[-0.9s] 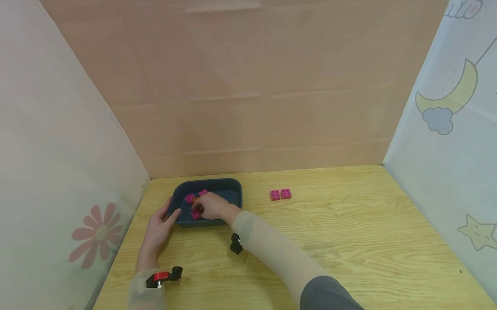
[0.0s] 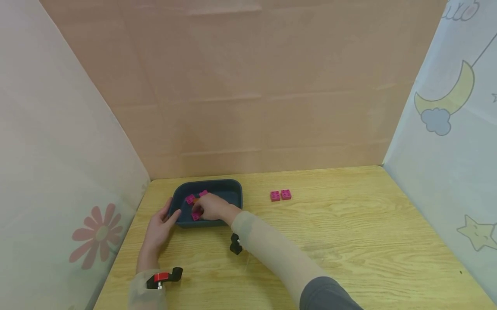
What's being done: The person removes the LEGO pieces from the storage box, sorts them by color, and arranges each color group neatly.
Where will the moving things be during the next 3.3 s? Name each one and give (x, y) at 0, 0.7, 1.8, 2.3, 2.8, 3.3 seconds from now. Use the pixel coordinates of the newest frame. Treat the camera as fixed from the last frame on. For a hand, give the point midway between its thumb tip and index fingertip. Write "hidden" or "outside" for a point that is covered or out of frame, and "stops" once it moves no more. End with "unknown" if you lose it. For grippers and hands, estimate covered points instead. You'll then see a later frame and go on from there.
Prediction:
pink square LEGO brick: (195, 216) (194, 214) (196, 207) (199, 206) (208, 204) (228, 200)
right hand: (197, 218) (196, 216) (197, 210) (199, 209) (210, 206) (230, 201)

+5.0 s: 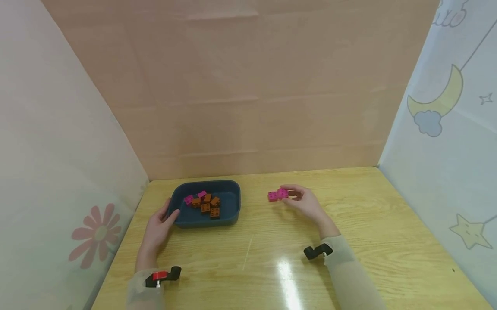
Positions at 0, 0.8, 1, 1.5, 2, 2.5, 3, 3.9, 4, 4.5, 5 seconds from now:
pink square LEGO brick: (282, 194) (296, 191) stops
right hand: (286, 195) (300, 191) stops

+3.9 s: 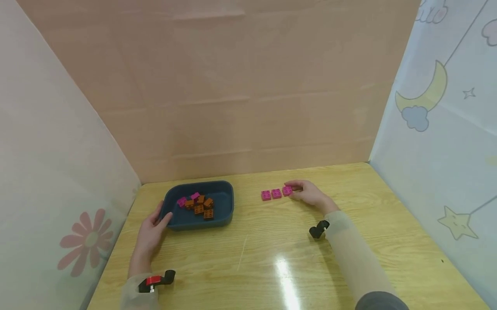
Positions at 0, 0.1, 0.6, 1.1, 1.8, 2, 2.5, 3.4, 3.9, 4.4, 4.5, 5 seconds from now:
right hand: (292, 191) (292, 191) (292, 190) (292, 191) (292, 191) (292, 191) (293, 191) (295, 184) (275, 184) (249, 192) (246, 193) (238, 194)

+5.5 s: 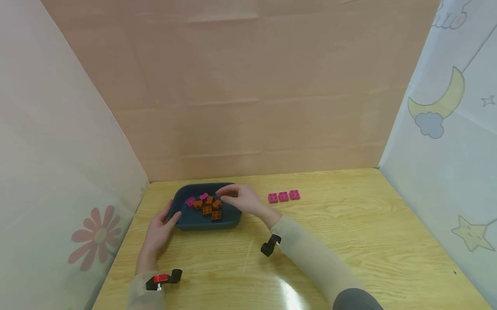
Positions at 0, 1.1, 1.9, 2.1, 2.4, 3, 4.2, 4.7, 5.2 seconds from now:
right hand: (221, 198) (208, 194) (206, 200) stops

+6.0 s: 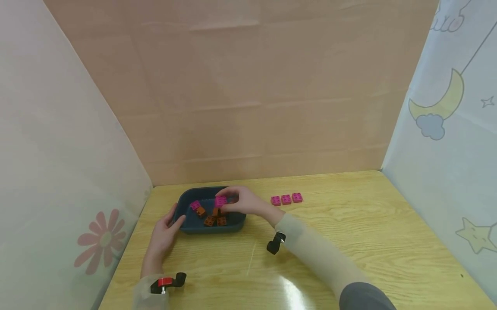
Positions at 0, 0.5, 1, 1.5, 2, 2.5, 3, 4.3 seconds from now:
pink square LEGO brick: (221, 201) (241, 199) (271, 196) (302, 195) (310, 196) stops
right hand: (221, 205) (243, 201) (275, 199) (306, 196) (314, 196) stops

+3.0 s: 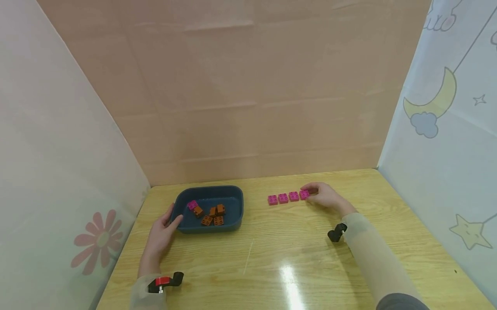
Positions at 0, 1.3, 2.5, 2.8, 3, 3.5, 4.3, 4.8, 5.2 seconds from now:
right hand: (309, 196) (310, 194) (304, 186) (293, 187) (283, 189) (248, 193) (202, 201) (197, 203) (197, 204)

